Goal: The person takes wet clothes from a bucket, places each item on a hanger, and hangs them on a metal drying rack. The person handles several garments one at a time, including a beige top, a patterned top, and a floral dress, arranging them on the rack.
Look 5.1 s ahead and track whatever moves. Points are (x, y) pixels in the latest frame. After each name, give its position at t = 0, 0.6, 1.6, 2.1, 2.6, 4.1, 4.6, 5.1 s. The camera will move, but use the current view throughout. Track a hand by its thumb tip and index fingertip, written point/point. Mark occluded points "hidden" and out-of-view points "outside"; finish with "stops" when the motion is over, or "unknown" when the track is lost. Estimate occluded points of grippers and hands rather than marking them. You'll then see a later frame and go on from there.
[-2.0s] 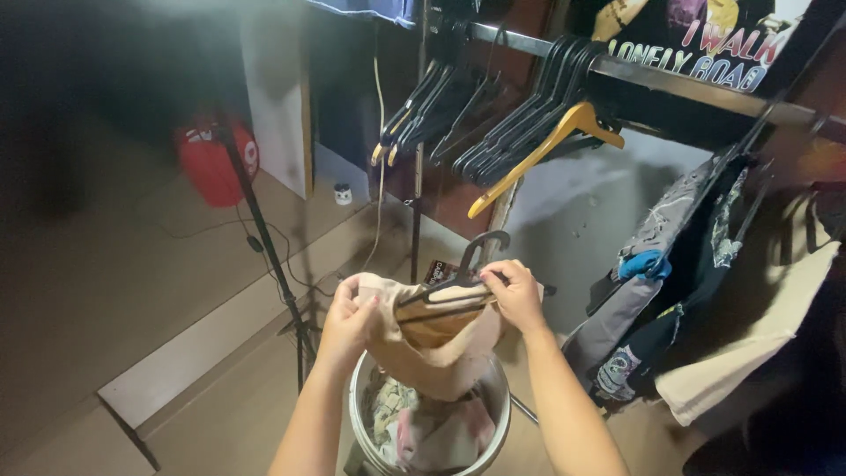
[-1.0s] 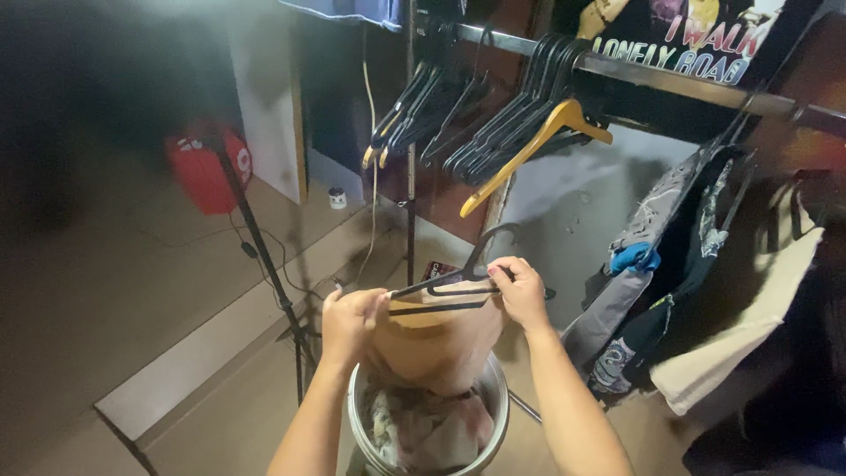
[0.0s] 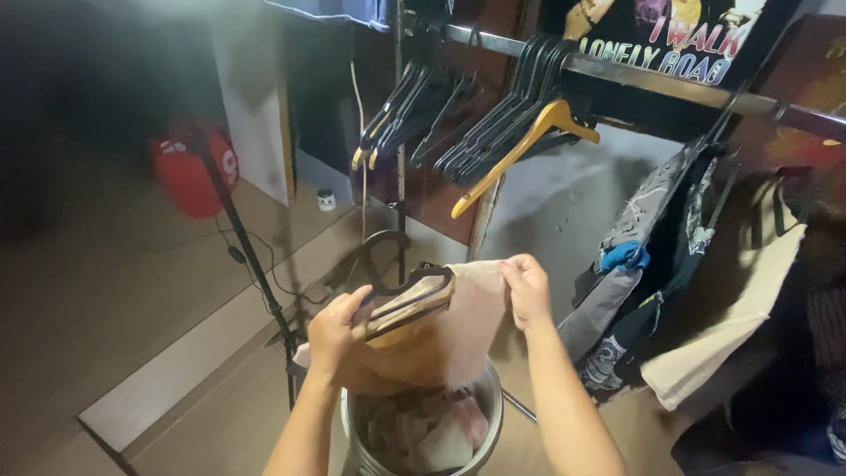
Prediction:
tan sleeveless top: (430, 341) (428, 339) (423, 342) (430, 329) (434, 330) (446, 317) (464, 345) (628, 419)
black plastic hanger: (390, 292) (402, 309) (403, 289) (452, 266) (465, 264) (520, 236) (568, 282) (780, 373)
left hand: (370, 306)/(370, 289) (375, 318)/(388, 304) (374, 302)/(380, 279) (307, 286)/(309, 285) (343, 294)/(346, 293) (443, 347)/(436, 316) (448, 360)/(443, 324) (592, 411)/(579, 363)
right hand: (504, 262)/(507, 263) (485, 267)/(484, 248) (469, 267)/(467, 260) (474, 258)/(475, 256) (489, 261)/(492, 260) (552, 239)/(550, 241) (601, 290)/(595, 289) (836, 394)/(832, 389)

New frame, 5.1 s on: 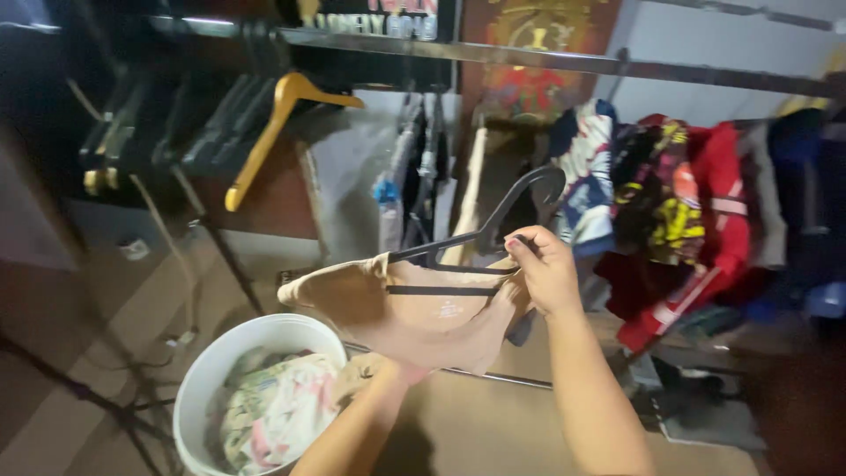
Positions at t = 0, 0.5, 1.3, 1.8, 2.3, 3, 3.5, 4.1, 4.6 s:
tan sleeveless top: (416, 324) (553, 374) (508, 392) (489, 392) (505, 428) (503, 396) (530, 312) (526, 250) (511, 238)
black plastic hanger: (478, 242) (567, 290) (533, 334) (512, 345) (517, 345) (537, 283) (547, 196) (555, 135) (539, 125)
left hand: (403, 333)/(387, 300) (474, 327)/(448, 284) (455, 336)/(452, 341) (437, 361)/(434, 369) (504, 373)/(489, 366) (538, 301)/(537, 304) (549, 222)/(544, 220) (518, 215)/(515, 207) (537, 240)/(527, 222)
right hand: (508, 241)/(506, 239) (604, 286)/(608, 283) (619, 348)/(589, 346) (585, 360)/(566, 352) (554, 329)/(545, 320) (530, 305)/(530, 291) (541, 274)/(548, 238) (555, 170)/(556, 140) (536, 163)/(542, 141)

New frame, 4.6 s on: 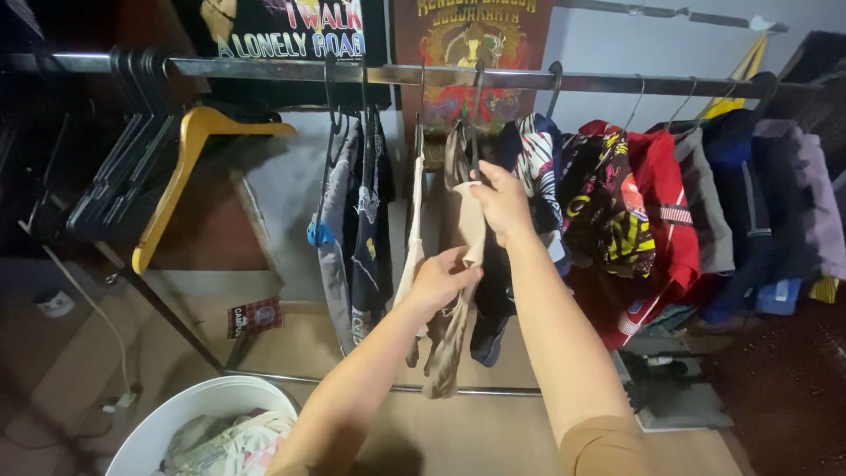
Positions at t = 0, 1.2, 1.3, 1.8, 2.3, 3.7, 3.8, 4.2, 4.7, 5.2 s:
black plastic hanger: (472, 148) (456, 134) stops
left hand: (482, 274)/(471, 251) (452, 257)/(455, 250) (456, 247)/(455, 241) (458, 253)/(456, 248) (453, 342)/(442, 312) (445, 367)/(430, 338) (453, 368)/(439, 342) (447, 378)/(433, 359) (387, 386)/(386, 374) (262, 431)/(261, 419)
right hand: (473, 188)/(478, 163) (472, 188)/(472, 188) (475, 175)/(477, 176) (472, 256)/(481, 237) (441, 310)/(451, 310) (446, 373)/(449, 347) (452, 370)/(452, 347) (452, 377)/(450, 356) (397, 378)/(391, 374) (273, 434)/(267, 428)

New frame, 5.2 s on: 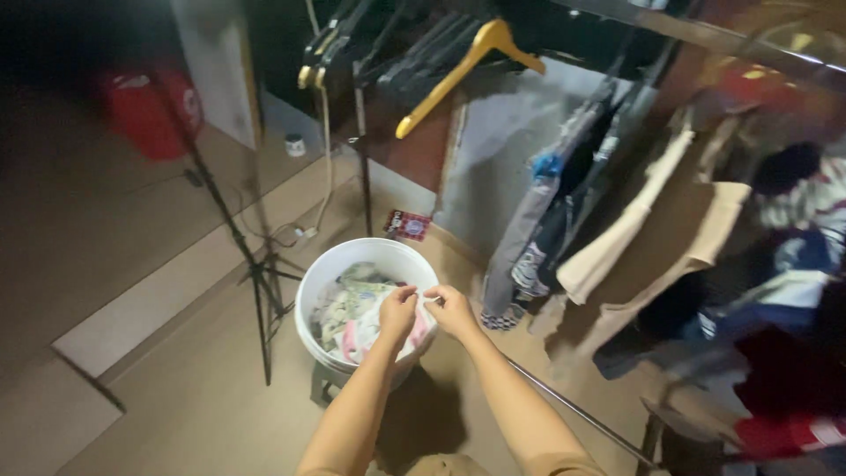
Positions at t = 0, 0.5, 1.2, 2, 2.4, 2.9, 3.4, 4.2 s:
white and pink shirt: (374, 328) (387, 325) (403, 310) (389, 260) (407, 271) (400, 254) (409, 282) (493, 298)
left hand: (415, 296)/(416, 288) (365, 354)/(368, 330) (393, 305)/(392, 289) (344, 214)/(336, 212) (428, 243)/(423, 206) (394, 186)/(392, 190) (412, 224)/(401, 181) (528, 267)/(522, 254)
right hand: (426, 301)/(424, 294) (406, 346)/(395, 302) (417, 269)/(415, 267) (470, 182)/(466, 203) (436, 209)/(435, 198) (428, 240)/(431, 237) (441, 220)/(436, 216) (567, 271)/(560, 251)

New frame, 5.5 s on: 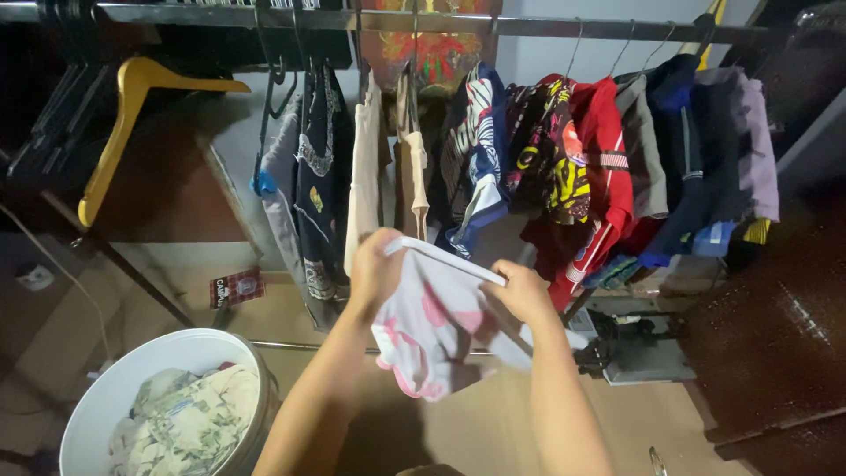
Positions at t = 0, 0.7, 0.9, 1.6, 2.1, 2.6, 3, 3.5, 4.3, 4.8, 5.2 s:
white and pink shirt: (434, 317) (431, 317) (429, 318) (410, 318) (413, 238) (421, 225) (406, 205) (412, 177) (413, 148) (422, 178) (423, 156)
left hand: (404, 250)/(404, 239) (359, 258)/(356, 256) (354, 257)/(352, 256) (373, 251)/(366, 243) (427, 208)/(425, 199) (413, 169)/(412, 166) (396, 149)/(400, 144) (397, 125)/(400, 115) (395, 123)/(397, 115) (405, 149)/(406, 151) (408, 144)/(411, 143)
right hand: (483, 286)/(489, 281) (532, 261)/(528, 254) (516, 263)/(513, 259) (472, 236)/(454, 218) (457, 158)/(445, 137) (438, 120)/(444, 102) (429, 88)/(444, 77) (447, 64)/(449, 62) (378, 76)/(362, 58) (405, 69)/(406, 70) (421, 94)/(424, 82)

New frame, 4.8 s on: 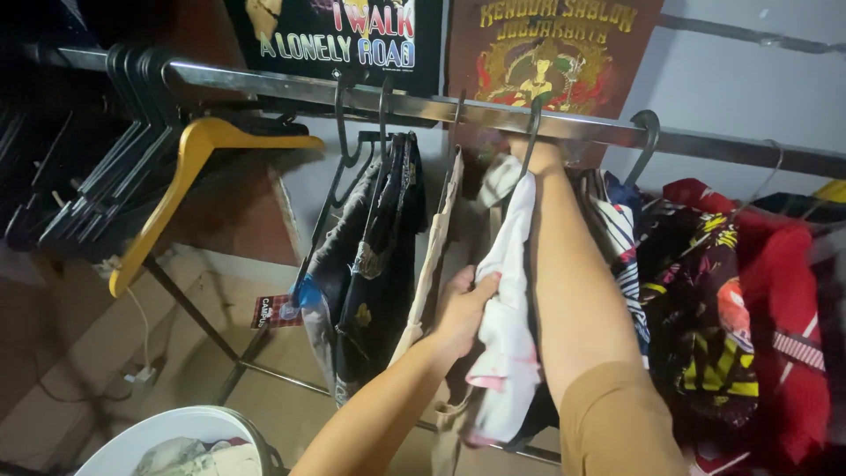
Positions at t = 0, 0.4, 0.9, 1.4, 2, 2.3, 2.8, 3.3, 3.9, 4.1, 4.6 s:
white and pink shirt: (509, 297) (520, 288) (523, 302) (554, 284) (586, 279) (597, 279) (631, 299) (649, 297) (595, 297) (590, 289) (561, 291)
left hand: (497, 274)/(497, 272) (503, 271)/(506, 267) (498, 302)/(497, 301) (504, 236)/(495, 211) (454, 203)/(453, 188) (441, 175)/(440, 153) (451, 178)/(453, 182) (455, 173)/(471, 173) (606, 252)/(594, 242) (576, 199)/(580, 204) (577, 225)/(576, 212)
right hand: (509, 156)/(508, 154) (532, 208)/(538, 192) (558, 292)/(570, 271) (590, 288)/(596, 261) (630, 288)/(616, 243) (653, 294)/(625, 253) (680, 284)/(651, 249) (687, 291)/(661, 258) (612, 308)/(615, 261) (591, 303)/(627, 247) (555, 315)/(587, 302)

